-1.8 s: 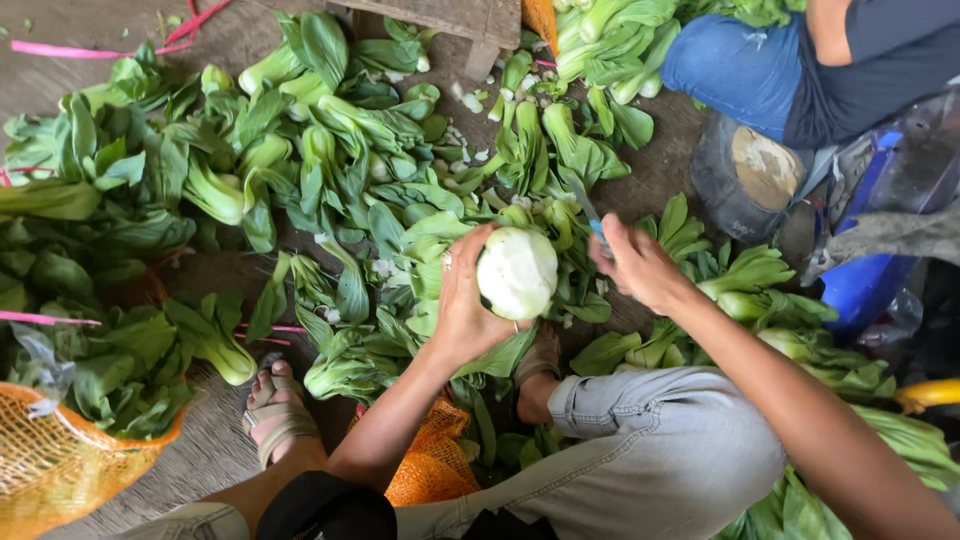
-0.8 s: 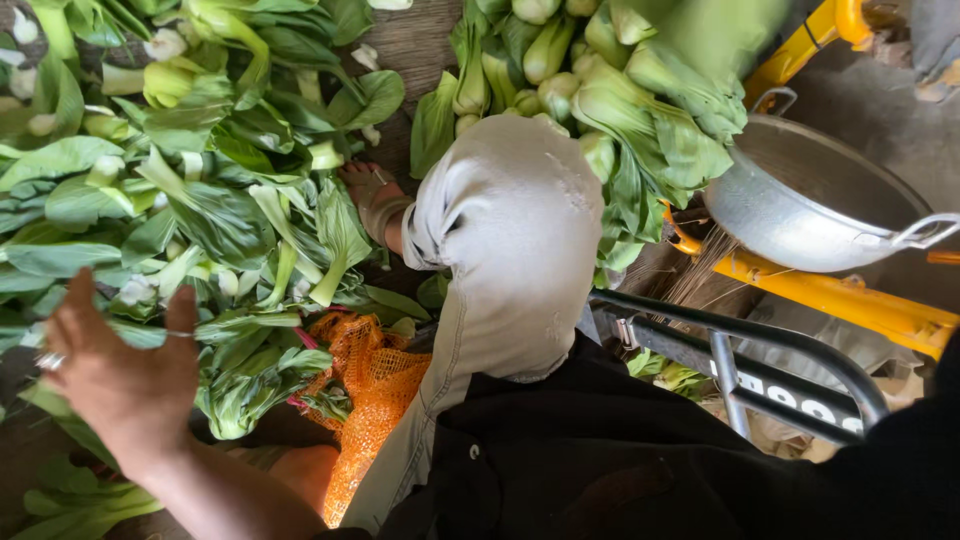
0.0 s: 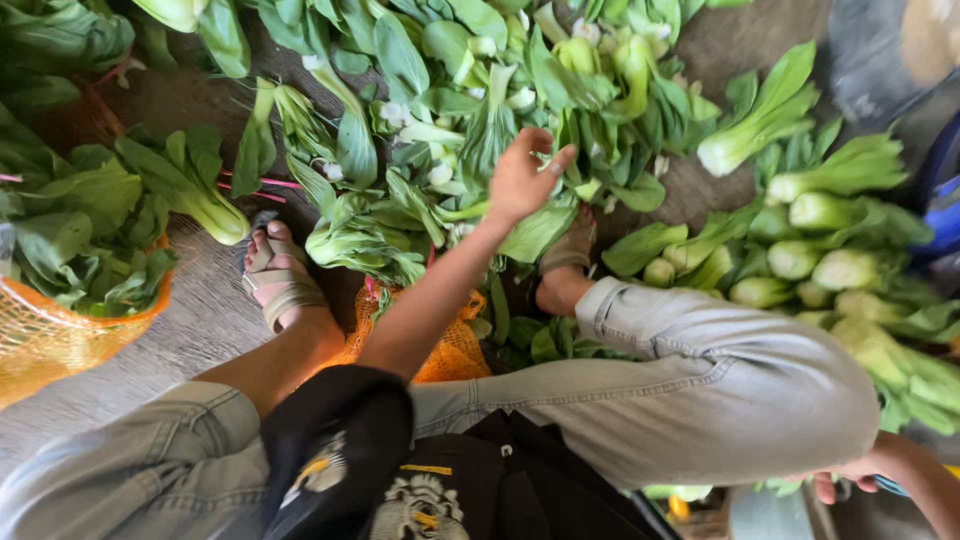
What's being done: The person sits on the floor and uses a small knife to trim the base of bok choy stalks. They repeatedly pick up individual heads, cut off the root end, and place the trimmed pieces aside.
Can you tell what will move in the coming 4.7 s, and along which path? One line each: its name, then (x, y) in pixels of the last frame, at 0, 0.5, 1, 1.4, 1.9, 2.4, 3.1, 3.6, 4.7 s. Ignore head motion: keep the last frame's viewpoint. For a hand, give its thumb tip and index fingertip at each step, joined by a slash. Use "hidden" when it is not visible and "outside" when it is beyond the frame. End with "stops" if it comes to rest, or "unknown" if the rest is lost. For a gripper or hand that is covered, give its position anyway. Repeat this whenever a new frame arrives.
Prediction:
blue-handled knife: (893, 483) (853, 403) (790, 278) (706, 108) (743, 68) (643, 130) (663, 122) (579, 146) (629, 172)
bok choy head: hidden hidden (548, 45) (595, 137) (562, 164) (552, 139) (559, 137) (517, 122) (576, 172)
left hand: (579, 153)/(549, 134) (576, 139)/(550, 112) (575, 131)/(549, 57) (606, 208)/(577, 53) (570, 206)/(583, 106) (577, 166)/(509, 98) (598, 177)/(535, 93) (565, 152)/(485, 95) (598, 216)/(576, 114)

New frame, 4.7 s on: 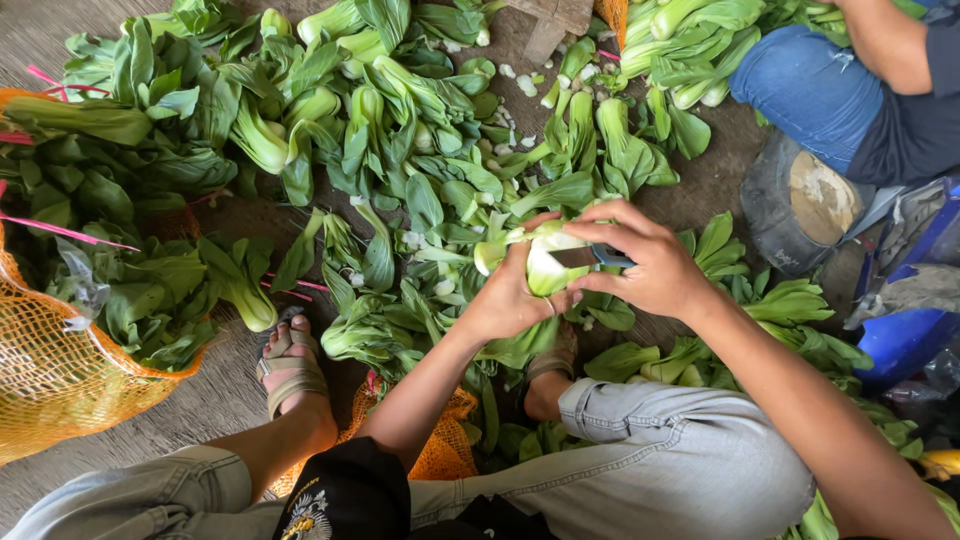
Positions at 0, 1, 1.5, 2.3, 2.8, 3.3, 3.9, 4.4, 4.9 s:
blue-handled knife: (593, 256) (564, 254) (593, 233) (589, 264) (607, 219) (594, 260) (599, 230) (792, 203) (913, 395)
bok choy head: (555, 261) (533, 236) (546, 248) (553, 252) (561, 279) (556, 251) (566, 247) (719, 224) outside
left hand: (575, 299)/(555, 225) (552, 264)/(515, 204) (570, 272)/(538, 213) (559, 289)/(550, 229) (564, 315)/(566, 248) (562, 286)/(515, 194) (561, 282)/(541, 208) (487, 278)/(473, 226) (491, 299)/(485, 248)
right hand: (579, 289)/(569, 228) (592, 247)/(601, 242) (625, 226)/(624, 224) (617, 251)/(620, 246) (646, 223)/(642, 220) (624, 246)/(627, 244) (574, 265)/(573, 207) (736, 235)/(762, 187) (910, 434)/(936, 409)

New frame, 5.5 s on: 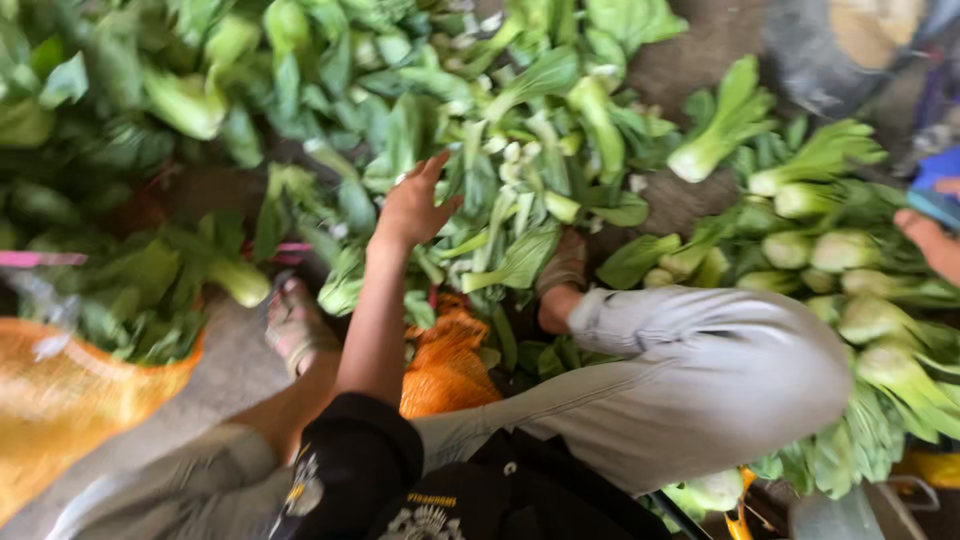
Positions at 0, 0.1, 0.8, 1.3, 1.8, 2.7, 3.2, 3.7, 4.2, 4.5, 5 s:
blue-handled knife: (850, 149) (827, 135) (624, 81) (619, 51) (510, 32) (476, 135) (487, 141) (581, 17) (514, 69) (539, 53) (530, 140)
bok choy head: (598, 123) (598, 123) (598, 123) (588, 74) (384, 110) (428, 138) (435, 149) (466, 173) (480, 127) (496, 104) (469, 155)
left hand: (459, 204)/(439, 153) (447, 211)/(428, 162) (479, 202)/(457, 157) (494, 136)/(472, 107) (427, 107)/(395, 77) (469, 161)/(403, 106) (466, 188)/(415, 119) (454, 226)/(462, 128) (467, 144)/(463, 92) (501, 157)/(447, 95) (518, 191)/(470, 115)

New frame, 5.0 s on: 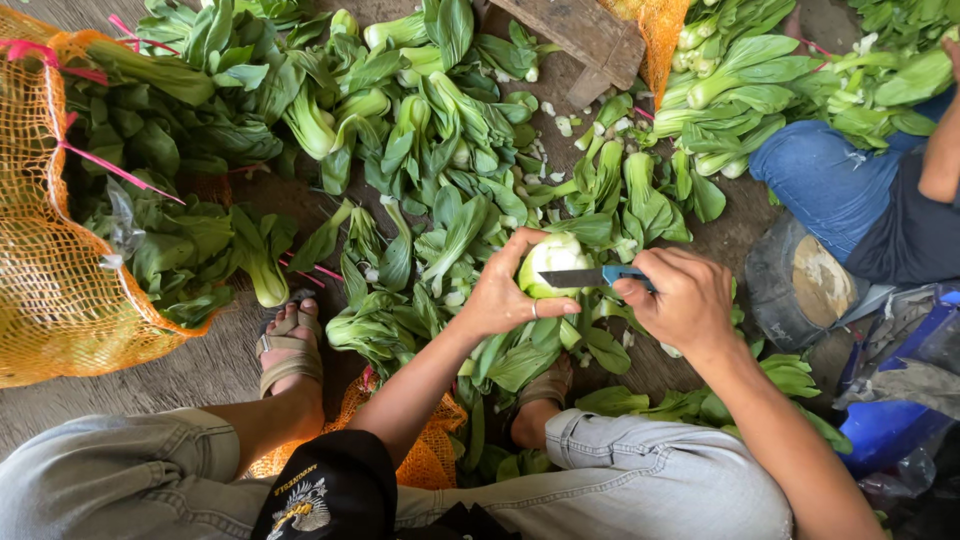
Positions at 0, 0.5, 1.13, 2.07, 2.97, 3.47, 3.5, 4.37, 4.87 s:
blue-handled knife: (600, 276) (597, 292) (662, 224) hidden hidden (739, 279) (754, 271) (603, 303) (593, 337)
bok choy head: (552, 267) (558, 297) (546, 271) hidden hidden hidden hidden hidden hidden
left hand: (575, 309)/(559, 240) (564, 337)/(572, 268) (560, 306)/(561, 245) (469, 273)/(468, 242) (473, 301)/(472, 264) (438, 283)/(427, 257) (440, 282)/(429, 256) (365, 93)/(356, 67) (292, 63)/(276, 35)
right hand: (611, 281)/(644, 275) (599, 304)/(654, 292) (656, 240)/(620, 253) unknown

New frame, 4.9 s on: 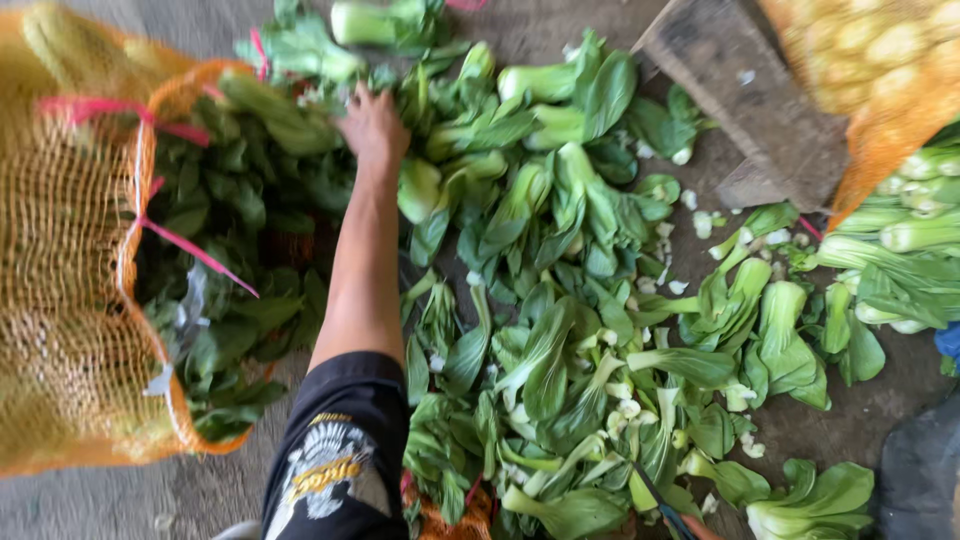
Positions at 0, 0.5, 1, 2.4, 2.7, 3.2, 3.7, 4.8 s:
blue-handled knife: (667, 510) (630, 406) (643, 428) outside outside (665, 537) (744, 520) outside
bok choy head: hidden (421, 192) (582, 429) (670, 485) (666, 533) (636, 514) outside outside
bok choy head: (418, 187) (474, 284) hidden hidden hidden hidden hidden hidden
left hand: (397, 123)/(386, 86) (462, 257)/(473, 229) (582, 530)/(620, 520) (719, 535)/(657, 435) outside/(660, 493) outside/(633, 477) outside (590, 491)/(598, 436)
right hand: (660, 522)/(651, 492) (637, 454)/(630, 439) (621, 463)/(636, 428) outside outside outside outside/(688, 510) outside

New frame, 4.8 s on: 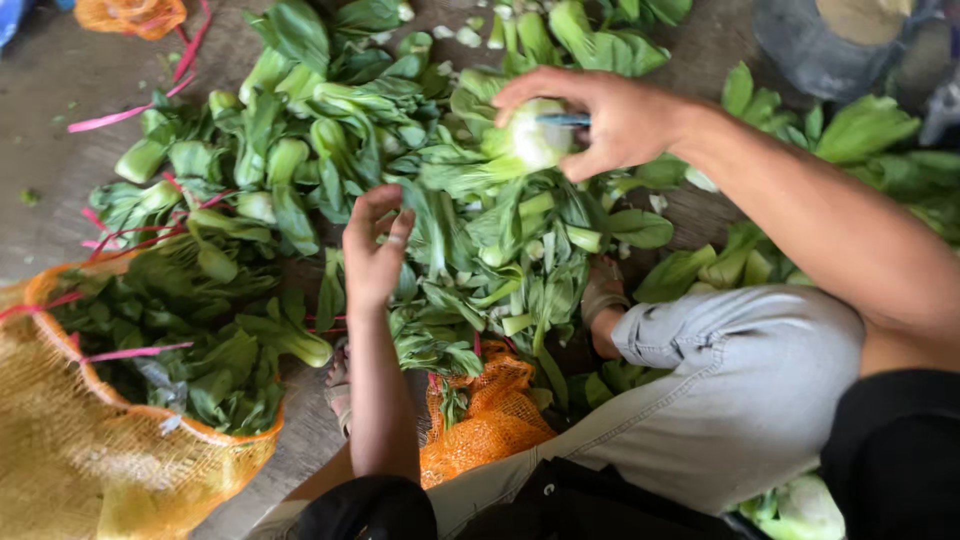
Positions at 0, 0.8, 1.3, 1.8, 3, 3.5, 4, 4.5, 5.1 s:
blue-handled knife: (562, 120) (717, 122) (794, 123) (551, 196) (536, 226) (580, 190) (562, 210) (575, 190) (562, 159)
bok choy head: (533, 138) outside hidden hidden hidden hidden hidden hidden hidden
bok choy head: (507, 222) (507, 222) (511, 230) (447, 231) (481, 237) (500, 232) (504, 232) (519, 238) (493, 248)
left hand: (412, 217)/(394, 188) (484, 266)/(470, 249) (514, 265)/(486, 241) (467, 229)/(428, 221) (541, 241)/(494, 203) (556, 239)/(503, 191) (555, 241)/(505, 196) (573, 248)/(523, 192) (557, 240)/(476, 211)
right hand: (568, 177)/(498, 106) outside (759, 158)/(769, 103) (548, 221)/(549, 195) (543, 225)/(564, 193) (587, 181)/(617, 162) (566, 209)/(599, 175) (574, 208)/(567, 187) (558, 220)/(531, 179)

